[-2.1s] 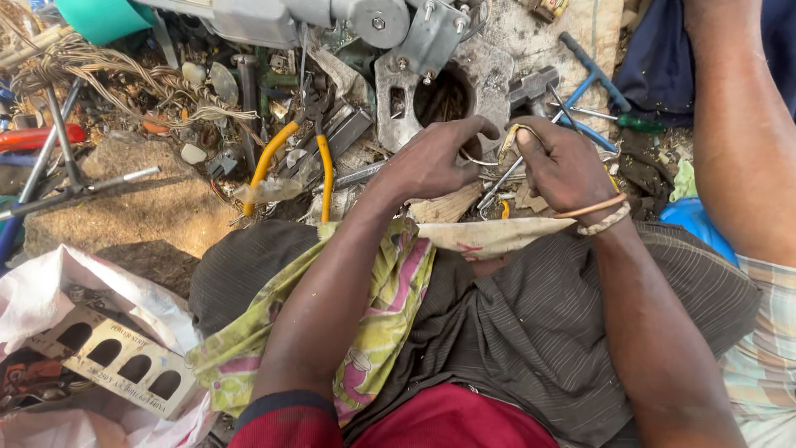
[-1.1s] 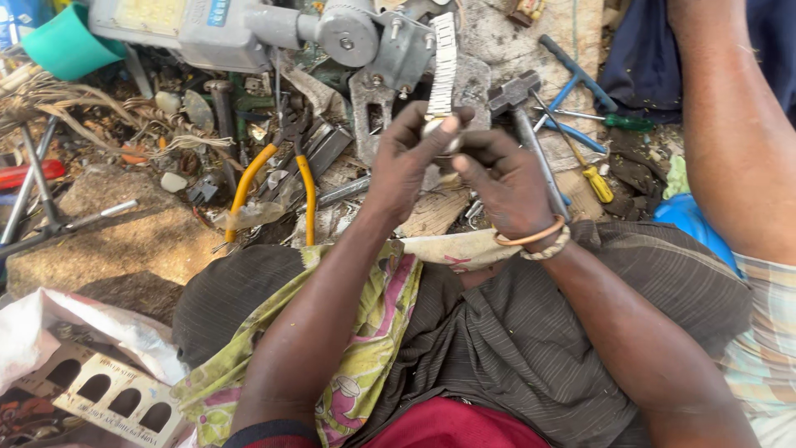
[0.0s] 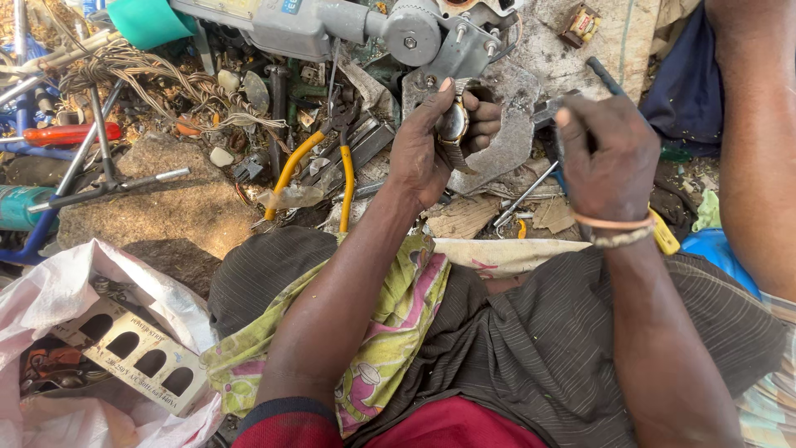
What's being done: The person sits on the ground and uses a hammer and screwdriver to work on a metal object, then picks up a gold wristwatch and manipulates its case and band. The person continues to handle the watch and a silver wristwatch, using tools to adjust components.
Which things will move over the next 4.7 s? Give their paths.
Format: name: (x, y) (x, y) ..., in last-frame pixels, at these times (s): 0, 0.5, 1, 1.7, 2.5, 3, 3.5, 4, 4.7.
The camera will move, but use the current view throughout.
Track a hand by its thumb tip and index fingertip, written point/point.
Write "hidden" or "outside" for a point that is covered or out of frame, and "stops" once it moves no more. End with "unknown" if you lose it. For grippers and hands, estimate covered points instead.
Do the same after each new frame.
gold wristwatch with metal band: (453, 122) (449, 118) (457, 117) (454, 120) (454, 125) (450, 107) (453, 131) (442, 106) (449, 135)
yellow-handled screwdriver: (652, 221) (599, 232) (551, 192) (543, 203) (590, 221) (592, 235) (582, 235) (585, 232) (581, 220)
left hand: (440, 87)/(471, 105) (435, 85)/(463, 99) (444, 88)/(472, 98) (455, 98)/(472, 114) (446, 91)/(469, 108) (460, 105)/(475, 115) (447, 105)/(467, 117) (453, 105)/(471, 113) (447, 109)/(464, 131)
right hand: (561, 113)/(570, 106) (495, 164)/(500, 142) (499, 158)/(502, 138) (501, 166)/(495, 141) (502, 162)/(498, 136) (509, 183)/(487, 135) (493, 164)/(493, 149) (504, 174)/(491, 137) (499, 174)/(490, 148)

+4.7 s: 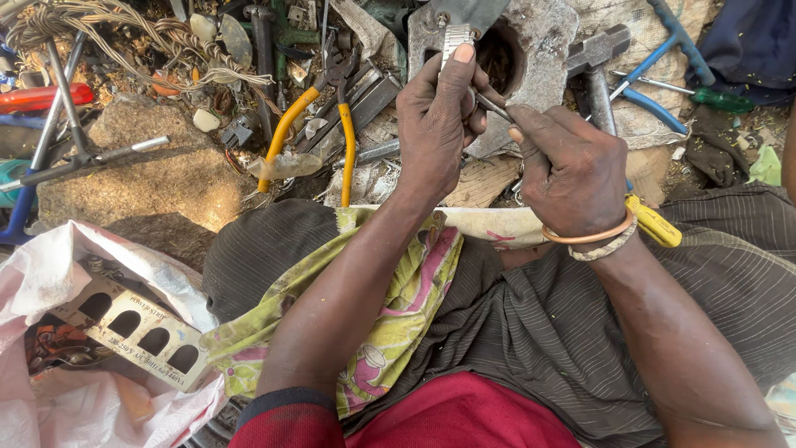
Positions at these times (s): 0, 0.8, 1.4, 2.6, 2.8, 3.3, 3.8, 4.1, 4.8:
gold wristwatch with metal band: (464, 90) (505, 73) (531, 92) (540, 83) (540, 82) (538, 81) (538, 81) (538, 80) (532, 85)
yellow-handled screwdriver: (624, 202) (762, 175) (681, 186) stops
left hand: (462, 58)/(482, 84) (506, 100)/(528, 36) (509, 107)/(522, 54) (534, 113)/(527, 70) (535, 110)/(527, 66) (534, 112)/(524, 66) (534, 110)/(525, 64) (534, 110)/(524, 63) (537, 123)/(541, 47)
right hand: (522, 137)/(513, 106) (666, 71)/(673, 58) (555, 89)/(566, 57) (574, 68)/(590, 42) (574, 68)/(590, 43) (572, 66)/(588, 42) (570, 65)/(584, 42) (569, 66)/(583, 42) (563, 68)/(580, 43)

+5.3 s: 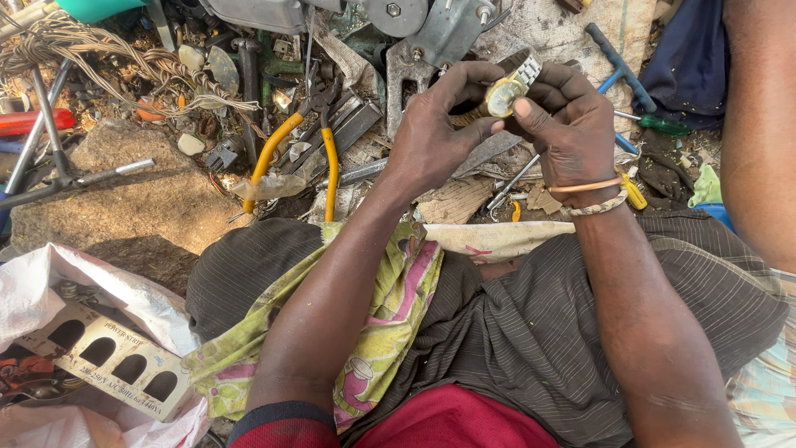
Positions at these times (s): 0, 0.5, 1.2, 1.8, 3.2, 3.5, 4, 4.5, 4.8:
gold wristwatch with metal band: (505, 96) (509, 99) (500, 112) (503, 110) (504, 121) (502, 121) (509, 110) stops
left hand: (501, 127)/(498, 75) (503, 119)/(497, 81) (483, 128)/(479, 114) (484, 122)/(468, 110) (488, 129)/(472, 111) (483, 124)/(463, 106) (489, 113)/(485, 107) (488, 105)/(483, 107) (489, 101)/(481, 112)
right hand: (526, 103)/(533, 73) (524, 102)/(532, 74) (511, 112)/(522, 81) (516, 108)/(530, 79) (514, 116)/(531, 83) (514, 115)/(541, 84) (534, 101)/(546, 75) stops

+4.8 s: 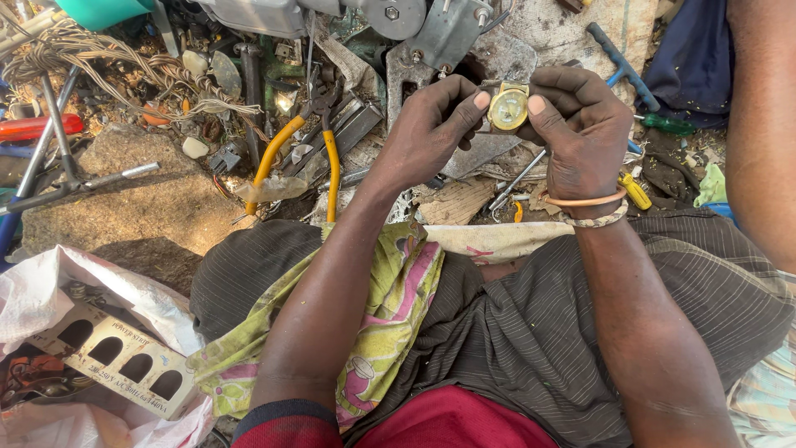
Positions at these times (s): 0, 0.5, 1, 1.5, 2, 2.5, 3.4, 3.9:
gold wristwatch with metal band: (507, 108) (505, 108) (508, 105) (483, 102) (479, 102) (483, 103) (499, 97) (497, 97)
left hand: (488, 102)/(480, 113) (484, 96)/(479, 114) (488, 99)/(480, 111) (455, 101)/(454, 112) (452, 99)/(453, 108) (458, 97)/(457, 107) (468, 95)/(476, 95) (469, 91)/(478, 91)
right hand: (531, 102)/(541, 74) (530, 101)/(539, 76) (530, 98)/(541, 74) (502, 100)/(508, 77) (500, 98)/(502, 78) (502, 102)/(507, 81) (499, 125)/(518, 71) (498, 123)/(519, 69)

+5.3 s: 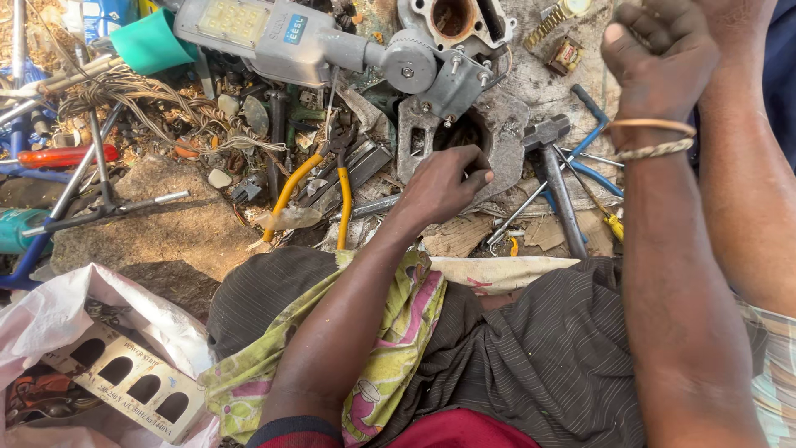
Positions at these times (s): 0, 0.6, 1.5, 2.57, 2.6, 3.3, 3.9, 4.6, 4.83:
grey LED street lamp with bracket: (298, 42) (307, 46) (356, 108) (356, 115) (355, 116) (338, 115) stops
left hand: (491, 178)/(480, 178) (479, 173)/(466, 166) (462, 189)/(449, 181) (504, 194)/(523, 174) (504, 193)/(523, 174) (487, 214)/(470, 188) (483, 222)/(463, 195) (490, 206)/(463, 188) (493, 210)/(468, 181)
right hand: (595, 36)/outside (464, 80)/(483, 82) (499, 195)/(501, 165) (502, 197)/(503, 173) (503, 195)/(504, 172) (487, 195)/(484, 173) (482, 197)/(484, 173) (485, 189)/(484, 168) (481, 188)/(479, 168)

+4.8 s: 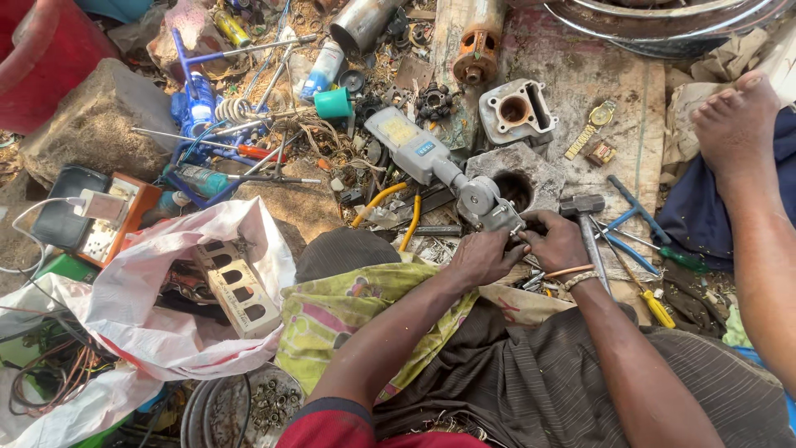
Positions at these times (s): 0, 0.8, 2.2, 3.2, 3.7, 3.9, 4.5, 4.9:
small steel bolt: hidden hidden hidden hidden hidden (526, 224) (525, 225) (554, 201)
left hand: (528, 247)/(511, 225) (517, 240)/(505, 224) (520, 235)/(504, 235) (519, 233)/(507, 232) (514, 232)/(506, 231) (504, 230)/(509, 236) (521, 235)/(509, 229) (507, 216)/(508, 230)
right hand: (522, 233)/(523, 220) (527, 217)/(523, 218) (531, 218)/(528, 223) (534, 217)/(529, 220) (532, 220)/(526, 216) (532, 214)/(527, 213) (530, 210)/(530, 213) (569, 188)/(555, 189)

